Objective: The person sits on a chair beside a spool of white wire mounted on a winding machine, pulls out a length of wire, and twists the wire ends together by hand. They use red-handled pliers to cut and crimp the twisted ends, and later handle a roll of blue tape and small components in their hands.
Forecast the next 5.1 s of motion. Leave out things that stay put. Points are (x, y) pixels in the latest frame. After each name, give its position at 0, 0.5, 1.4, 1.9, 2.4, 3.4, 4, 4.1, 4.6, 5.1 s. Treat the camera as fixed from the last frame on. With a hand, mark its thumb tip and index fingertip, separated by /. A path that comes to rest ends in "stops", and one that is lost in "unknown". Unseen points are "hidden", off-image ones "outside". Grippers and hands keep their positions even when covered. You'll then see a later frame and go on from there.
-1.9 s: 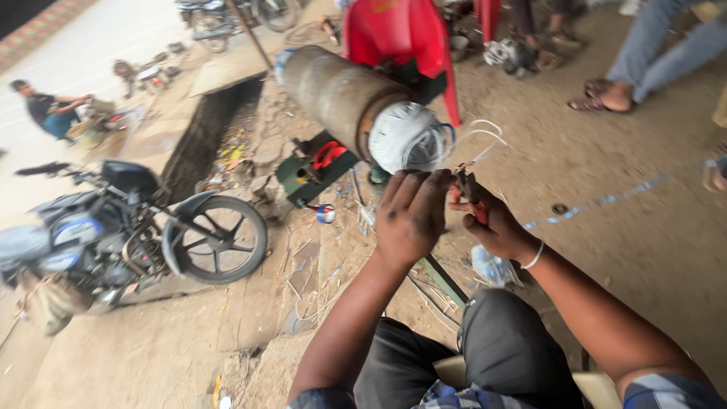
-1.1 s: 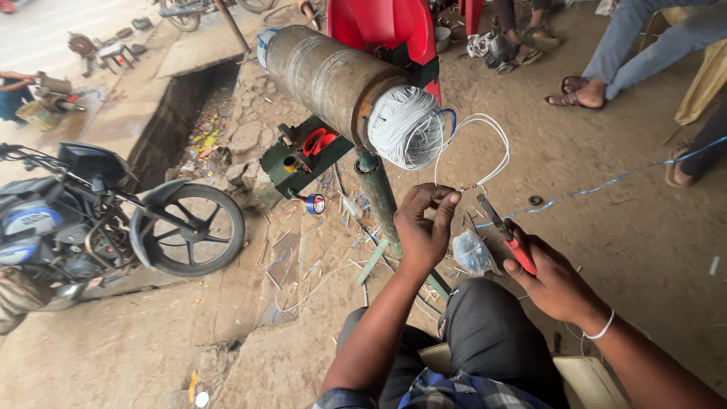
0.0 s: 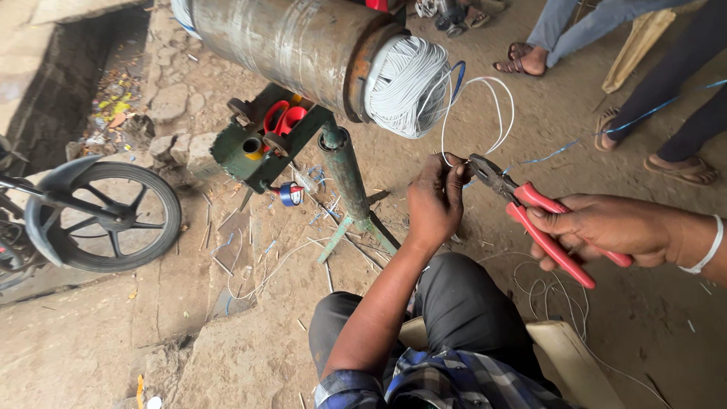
red-handled pliers: (524, 202) (523, 217) (495, 210) (497, 211) (486, 214) (480, 219) (481, 215) (481, 214) (479, 216) (524, 217)
left hand: (458, 166)/(458, 166) (460, 172)/(462, 173) (456, 170)/(457, 170) (449, 176)/(447, 161) (460, 177)/(459, 169) (460, 181)/(453, 180) (447, 191)/(447, 178) (445, 190)/(449, 179) (455, 188)/(462, 178) (460, 184)/(468, 172)
right hand: (529, 212)/(517, 225) (526, 242)/(524, 250) (491, 234)/(487, 212) (490, 237)/(485, 226) (480, 239)/(475, 219) (474, 247)/(479, 238) (479, 240)/(472, 219) (478, 237)/(471, 217) (479, 245)/(474, 230) (522, 248)/(509, 238)

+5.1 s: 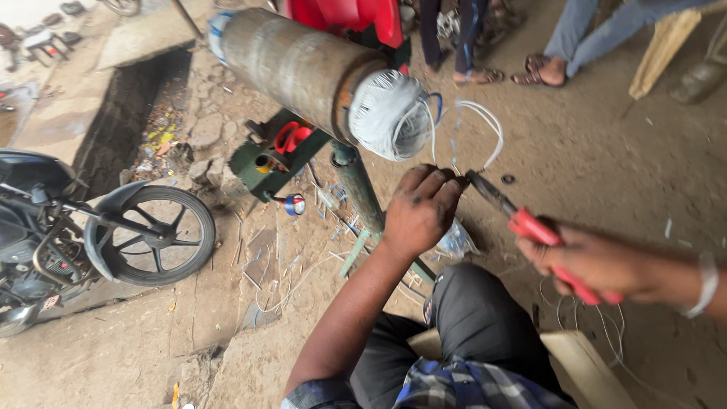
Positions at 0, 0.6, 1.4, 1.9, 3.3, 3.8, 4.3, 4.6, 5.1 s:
red-handled pliers: (524, 223) (513, 214) (442, 165) (450, 174) (466, 192) (481, 215) (483, 207) (493, 208) (505, 205)
loop of white wire with twisted ends: (471, 136) (473, 126) (464, 107) (462, 108) (458, 113) (460, 124) stops
left hand: (456, 192)/(462, 179) (456, 180)/(460, 169) (430, 154)/(432, 142) (430, 147)/(428, 140) (423, 151)/(425, 140) (425, 170)/(428, 165) (419, 177)/(426, 169) stops
right hand: (522, 252)/(512, 244) (511, 245)/(499, 221) (430, 187)/(425, 165) (446, 201)/(435, 172) (482, 212)/(454, 214) (503, 233)/(464, 228) (500, 230)/(475, 226) (505, 236)/(481, 223) (521, 243)/(503, 210)

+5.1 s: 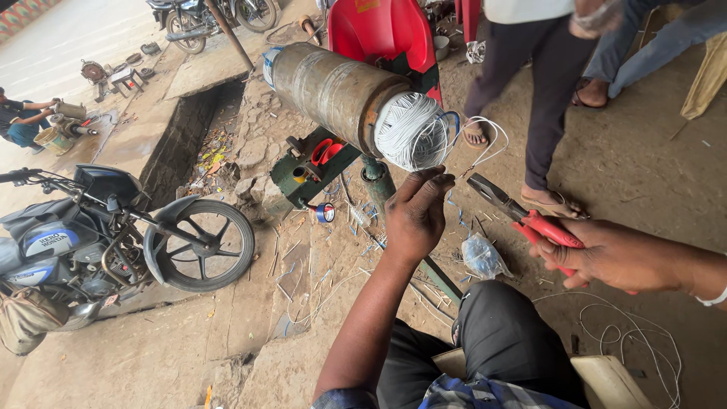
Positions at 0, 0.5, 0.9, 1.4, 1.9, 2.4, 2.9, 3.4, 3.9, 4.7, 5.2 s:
red-handled pliers: (528, 220) (539, 214) (551, 218) (547, 232) (480, 211) (466, 208) (551, 232) (575, 215) (584, 208) (577, 206) (571, 241)
loop of white wire with twisted ends: (479, 144) (483, 144) (487, 146) (485, 150) (474, 155) (466, 159) (479, 159) (488, 149) (490, 148) (493, 146) (488, 154)
left hand: (438, 189)/(450, 182) (455, 191)/(463, 182) (474, 197)/(474, 188) (458, 199)/(463, 192) (435, 199)/(437, 198) (424, 202)/(426, 203) (460, 207)/(463, 198) (477, 198)/(475, 187) (478, 198)/(477, 186) (480, 199)/(480, 187) (462, 207)/(465, 197)
right hand: (543, 258)/(527, 226) (548, 242)/(563, 247) (551, 245)/(565, 243) (548, 260)/(548, 230) (478, 224)/(465, 189) (466, 222)/(449, 190) (566, 268)/(567, 242) (589, 248)/(616, 251) (590, 240)/(628, 249) (588, 241)/(623, 238) (582, 275)/(577, 239)

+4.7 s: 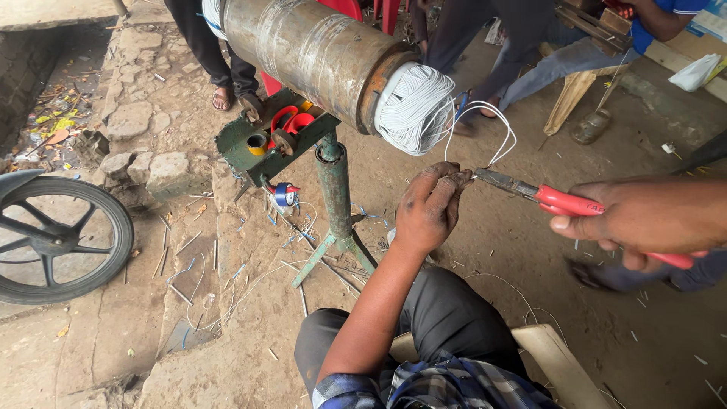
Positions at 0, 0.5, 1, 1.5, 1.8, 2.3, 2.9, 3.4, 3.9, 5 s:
red-handled pliers: (543, 197) (525, 229) (439, 191) (419, 197) (419, 194) (414, 195) (429, 224) (440, 230) (444, 234) (451, 237)
loop of white wire with twisted ends: (482, 134) (474, 142) (444, 150) (428, 161) (427, 161) (423, 161) (439, 171) (443, 166) (446, 163) (454, 152)
left hand: (461, 187)/(466, 174) (442, 194)/(450, 184) (398, 192)/(401, 188) (381, 201)/(383, 200) (381, 202)/(383, 203) (380, 202)/(380, 203) (404, 210)/(406, 210) (413, 210)/(419, 208) (417, 208)/(426, 204) (425, 204)/(439, 188)
right hand: (558, 228)/(576, 225) (537, 258)/(526, 227) (439, 198)/(426, 163) (423, 198)/(409, 163) (421, 195)/(408, 161) (417, 199)/(403, 161) (431, 231)/(425, 200) (433, 244)/(434, 206) (435, 243)/(441, 205) (449, 256)/(456, 228)

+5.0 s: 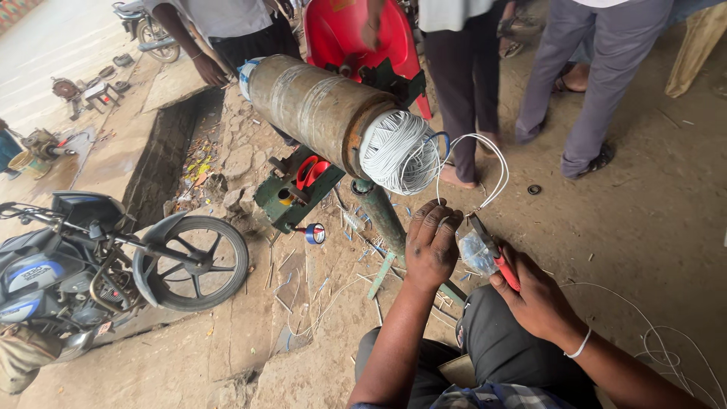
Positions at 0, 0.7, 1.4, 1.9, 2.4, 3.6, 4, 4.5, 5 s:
red-handled pliers: (496, 256) (501, 253) (501, 245) (500, 251) (506, 243) (503, 243) (498, 239) (495, 241) (512, 247)
left hand: (450, 229)/(459, 213) (455, 223)/(460, 210) (453, 223)/(459, 214) (456, 232)/(462, 219) (470, 219)/(467, 207) (465, 225)/(467, 211) (462, 224)/(465, 208) (460, 226)/(465, 209) (468, 223)/(470, 209)
right hand: (494, 277)/(504, 245) (498, 274)/(505, 250) (497, 265)/(504, 229) (497, 269)/(500, 235) (501, 262)/(505, 229) (497, 263)/(497, 242) (493, 257)/(493, 224) (489, 257)/(491, 232) (507, 267)/(502, 248)

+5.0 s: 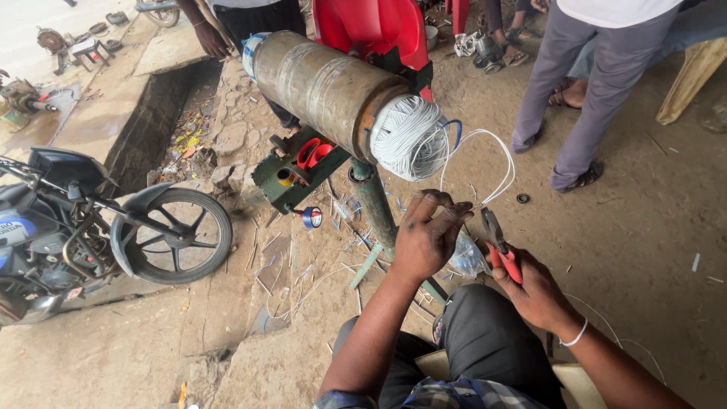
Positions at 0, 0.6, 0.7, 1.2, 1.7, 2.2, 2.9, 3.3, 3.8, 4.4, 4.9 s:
red-handled pliers: (502, 249) (505, 246) (500, 262) (427, 329) hidden hidden hidden hidden hidden hidden hidden
roll of blue tape: (312, 217) (312, 217) (312, 217) (312, 217) (312, 217) (312, 217) (328, 221) (332, 212) hidden hidden hidden
metal motor cylinder with white windings: (338, 99) (338, 99) (338, 99) (338, 99) (338, 99) (338, 99) (338, 99) (338, 99) (386, 138) (383, 148) (363, 136)
left hand: (465, 220)/(469, 206) (465, 233)/(468, 205) (460, 257)/(457, 229) (421, 298)/(404, 282) (450, 353)/(439, 333) (316, 227)/(331, 219) (297, 196)/(306, 187) (311, 193)/(328, 189) (301, 193)/(292, 192) (287, 177)/(283, 176) (272, 154)/(273, 151)
right hand: (495, 267)/(491, 249) (496, 268)/(492, 248) (490, 279)/(485, 267) (427, 353)/(425, 313) (454, 334)/(444, 306) (453, 340)/(442, 311) (451, 340)/(442, 311) (455, 343)/(443, 315) (457, 357)/(442, 328) stops

